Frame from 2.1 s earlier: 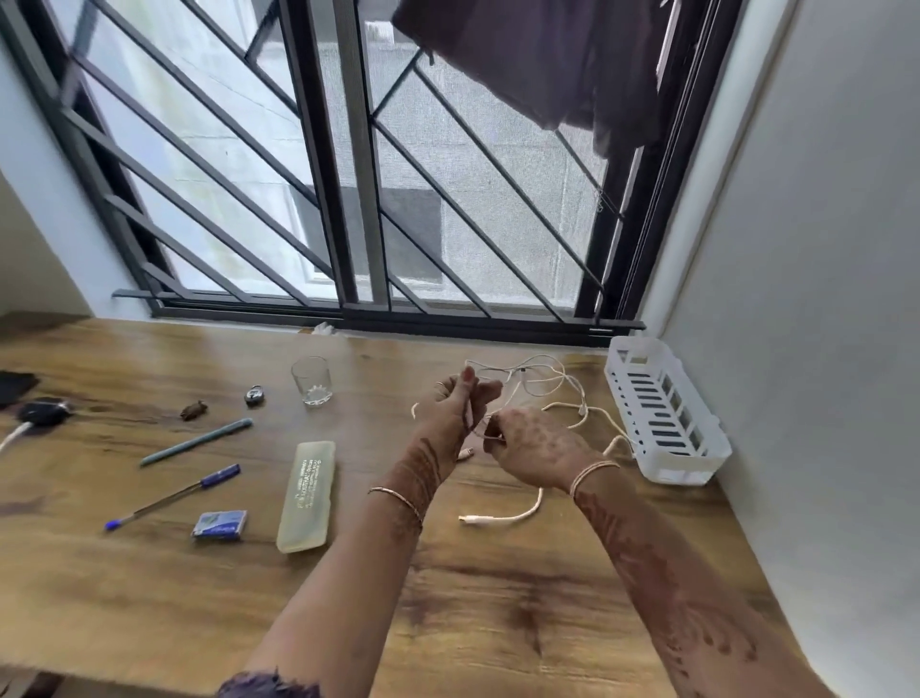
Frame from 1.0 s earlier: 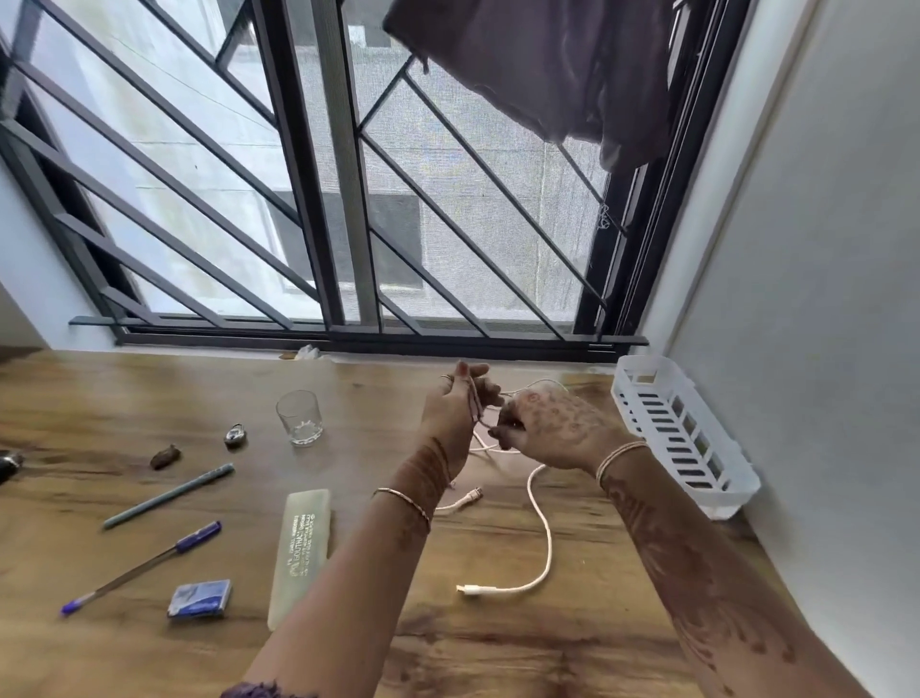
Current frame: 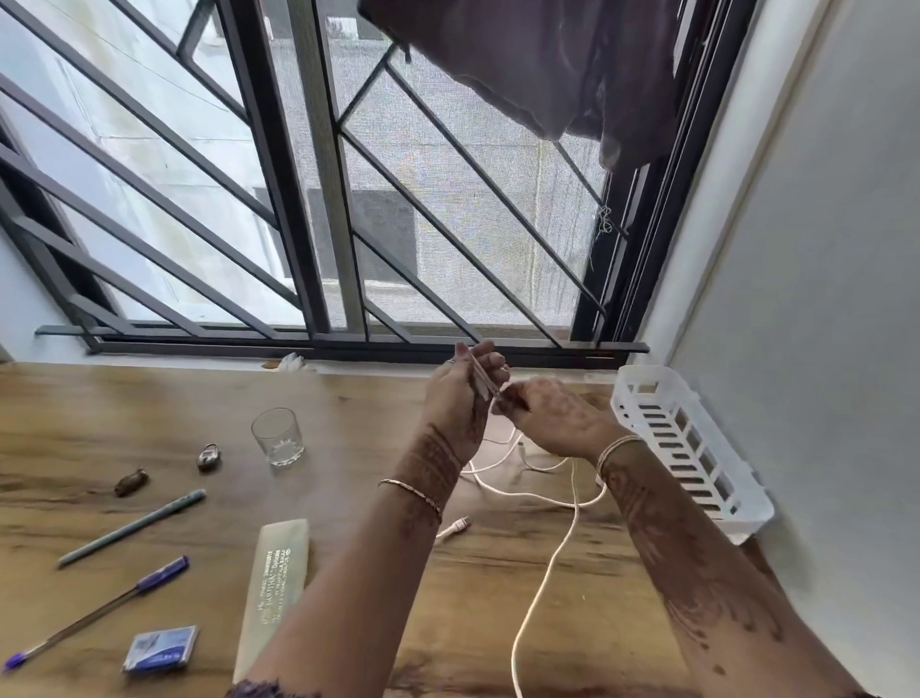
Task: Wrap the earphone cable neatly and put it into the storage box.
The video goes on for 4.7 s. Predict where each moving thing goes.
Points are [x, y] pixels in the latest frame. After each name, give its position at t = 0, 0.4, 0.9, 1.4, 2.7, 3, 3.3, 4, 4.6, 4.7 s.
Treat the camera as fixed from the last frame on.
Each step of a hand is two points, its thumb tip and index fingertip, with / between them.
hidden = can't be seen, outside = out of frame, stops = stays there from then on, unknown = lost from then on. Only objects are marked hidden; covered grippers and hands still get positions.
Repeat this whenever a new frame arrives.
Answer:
white cable: [489, 389] [495, 401] [482, 390] [497, 400] [494, 412] [493, 417] [486, 416] [475, 416] [494, 420] [490, 420]
left hand: [466, 346]/[497, 353] [481, 378]/[501, 420] [452, 352]/[495, 367] [487, 361]/[510, 410] [487, 369]/[504, 429] [477, 363]/[501, 422] [474, 369]/[485, 411] [469, 374]/[451, 408] [491, 371]/[488, 412] [487, 369]/[481, 412]
right hand: [500, 401]/[497, 415] [500, 380]/[509, 406] [502, 399]/[503, 427] [500, 389]/[514, 398] [497, 393]/[516, 412] [496, 378]/[511, 397] [496, 379]/[499, 400] [496, 409]/[489, 426] [518, 400]/[506, 413] [514, 399]/[500, 412]

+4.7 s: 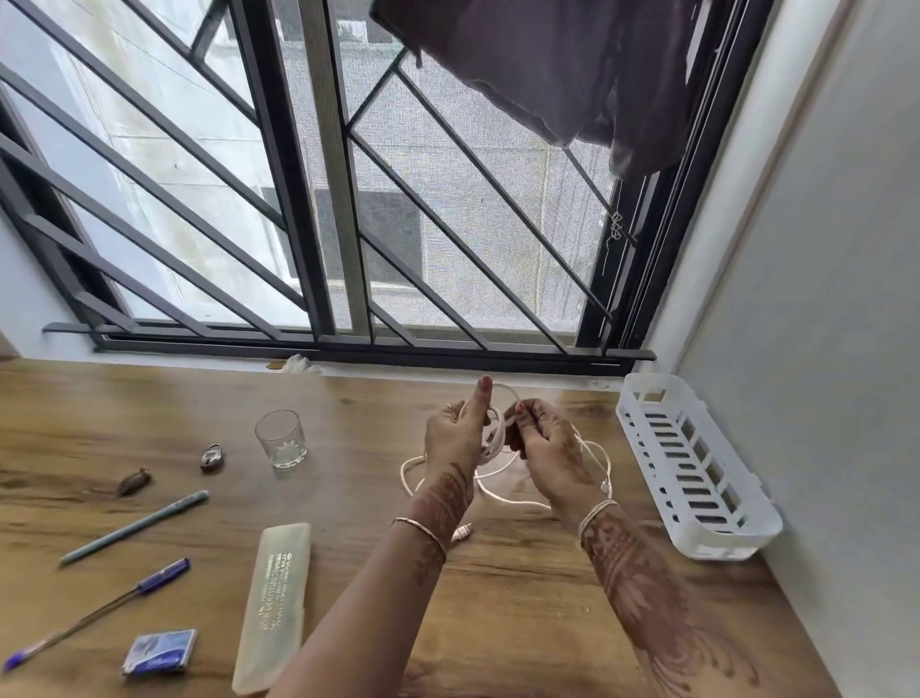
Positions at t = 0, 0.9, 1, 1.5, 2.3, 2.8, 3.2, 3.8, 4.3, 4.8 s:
left hand: [492, 376]/[486, 419] [472, 394]/[471, 412] [473, 395]/[471, 412] [478, 406]/[472, 413] [470, 400]/[482, 402] [478, 407]/[484, 404] [490, 407]/[489, 415] [481, 401]/[482, 416] [477, 399]/[476, 427] [482, 392]/[489, 424]
right hand: [519, 406]/[505, 420] [486, 459]/[498, 419] [485, 449]/[501, 420] [505, 410]/[514, 405] [526, 430]/[525, 429] [495, 426]/[500, 427] [499, 427]/[508, 412] [494, 419]/[491, 409] [507, 416]/[508, 419] [535, 419]/[532, 424]

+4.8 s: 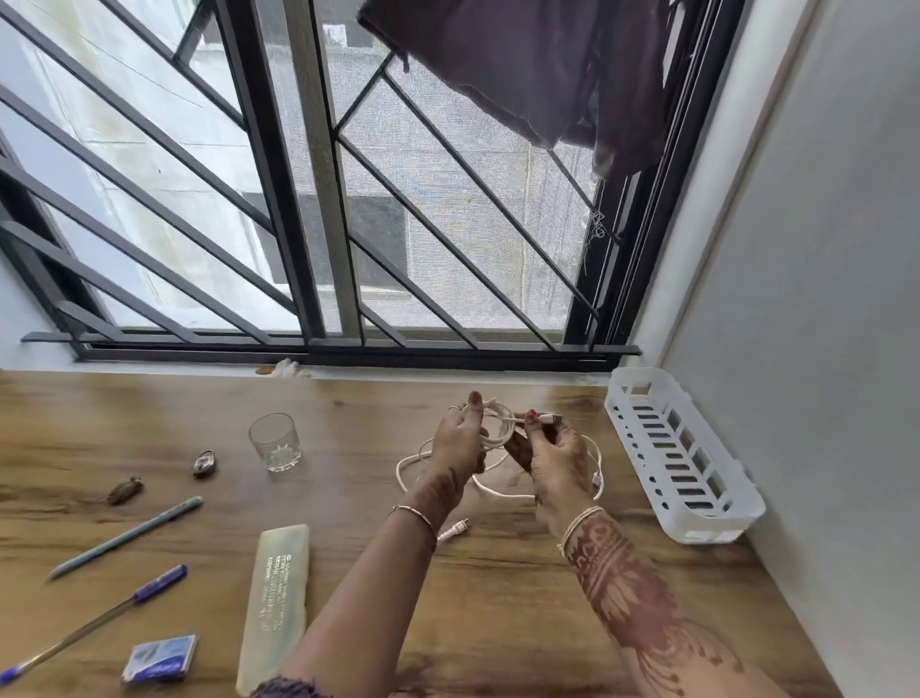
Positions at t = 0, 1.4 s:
white cable: [496, 423] [645, 396]
left hand: [476, 388]/[483, 419] [621, 414]/[628, 417]
right hand: [528, 413]/[525, 419] [678, 381]/[663, 375]

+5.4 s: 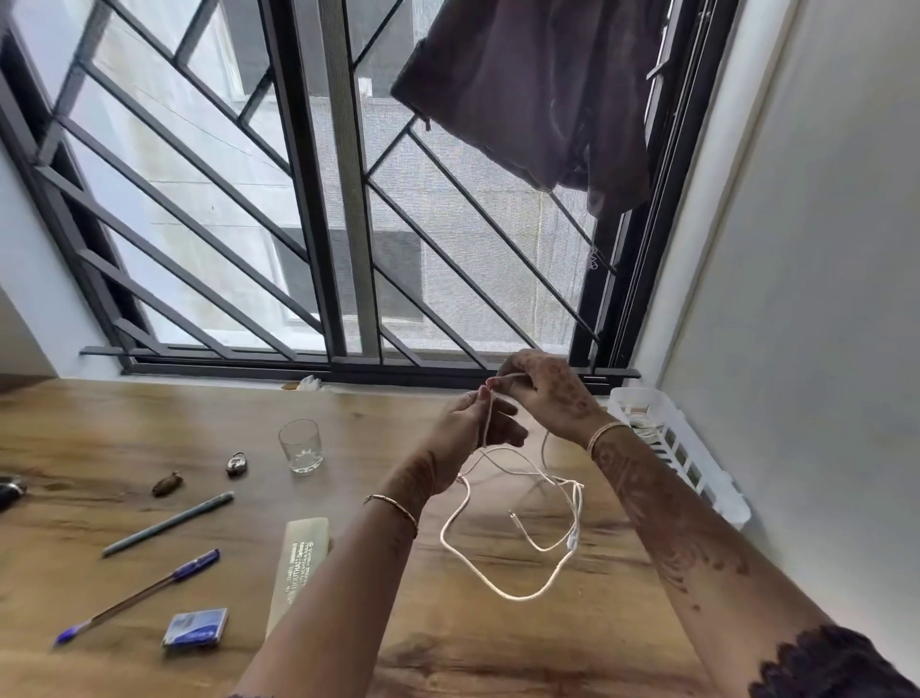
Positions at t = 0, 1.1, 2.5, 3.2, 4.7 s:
white cable: [474, 482] [495, 430] [488, 404] [490, 380] [482, 383]
left hand: [486, 388]/[514, 413] [496, 367]/[501, 411] [469, 339]/[486, 356] [470, 336]/[498, 361] [450, 346]/[477, 359]
right hand: [491, 376]/[495, 383] [500, 371]/[512, 399] [488, 404]/[485, 420] [498, 350]/[502, 383] [492, 395]/[486, 407]

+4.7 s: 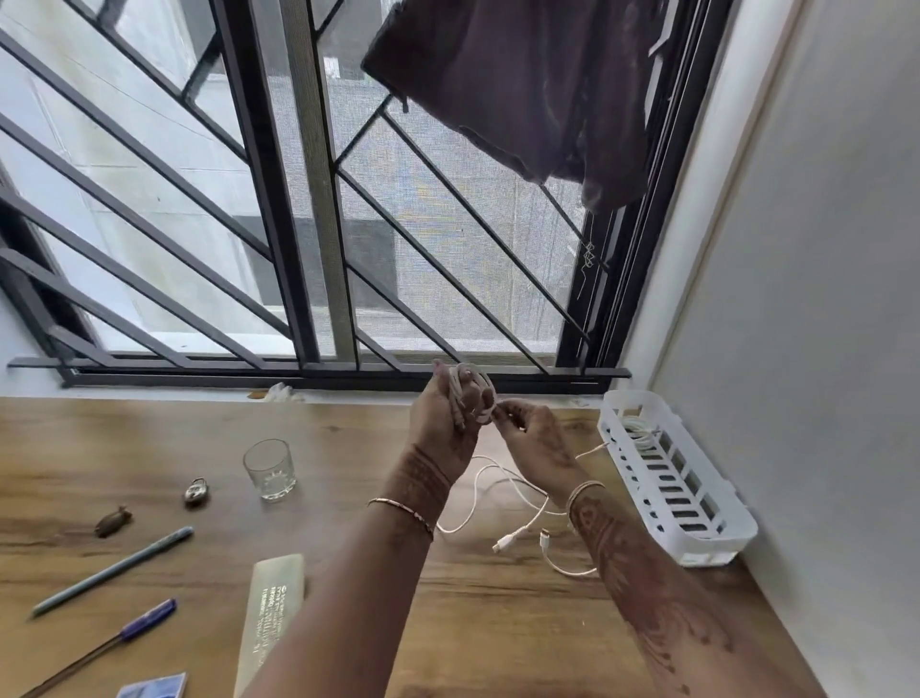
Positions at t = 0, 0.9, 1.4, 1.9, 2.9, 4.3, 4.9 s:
white cable: [473, 397] [495, 428] [486, 426] [483, 438] [483, 432] [486, 437] [493, 439]
left hand: [438, 358]/[468, 374] [486, 369]/[498, 424] [480, 381]/[477, 425] [478, 395]/[475, 430] [459, 397]/[484, 420] [475, 389]/[478, 418] [500, 397]/[484, 423]
right hand: [485, 411]/[479, 426] [493, 388]/[495, 395] [503, 407]/[505, 426] [509, 405]/[501, 423] [472, 442]/[485, 412] [486, 437]/[483, 441] [496, 431]/[508, 426]

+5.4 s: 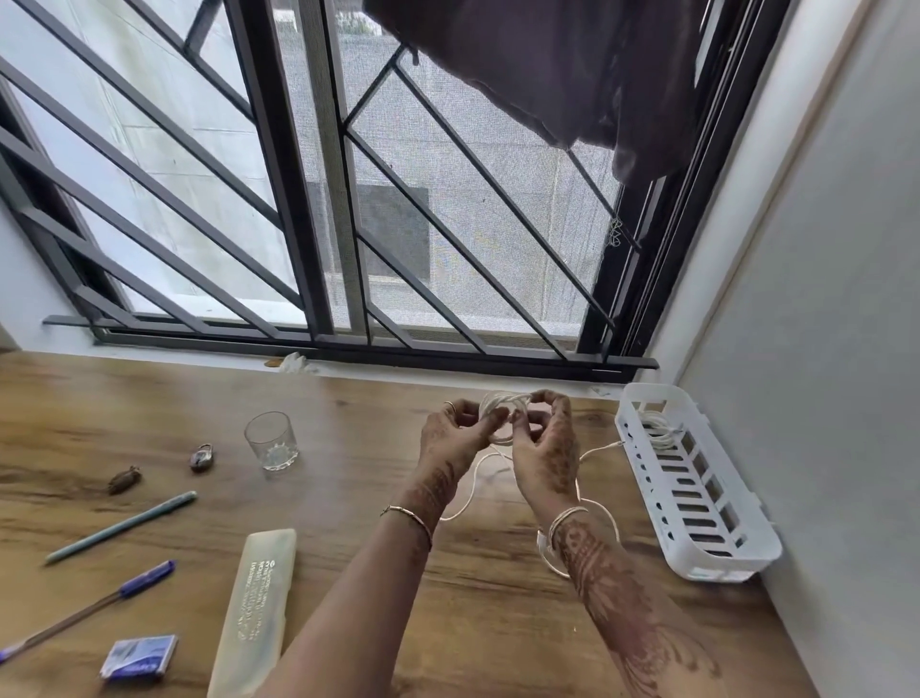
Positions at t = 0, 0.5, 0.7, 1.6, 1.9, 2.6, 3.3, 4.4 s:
white cable: [503, 416] [507, 416] [500, 421] [500, 416] [504, 416] [502, 417] [619, 432] [680, 466]
left hand: [513, 412]/[496, 419] [507, 422]/[498, 416] [502, 424]/[492, 418] [496, 415]/[488, 417] [507, 412]/[492, 422] [497, 406]/[489, 408] [613, 417]/[619, 434] [630, 473]/[637, 453]
right hand: [517, 407]/[532, 398] [515, 412]/[532, 414] [505, 413]/[515, 410] [504, 433]/[520, 409] [508, 406]/[528, 407] [549, 408]/[553, 416] [642, 432]/[650, 431] [685, 461]/[689, 441]

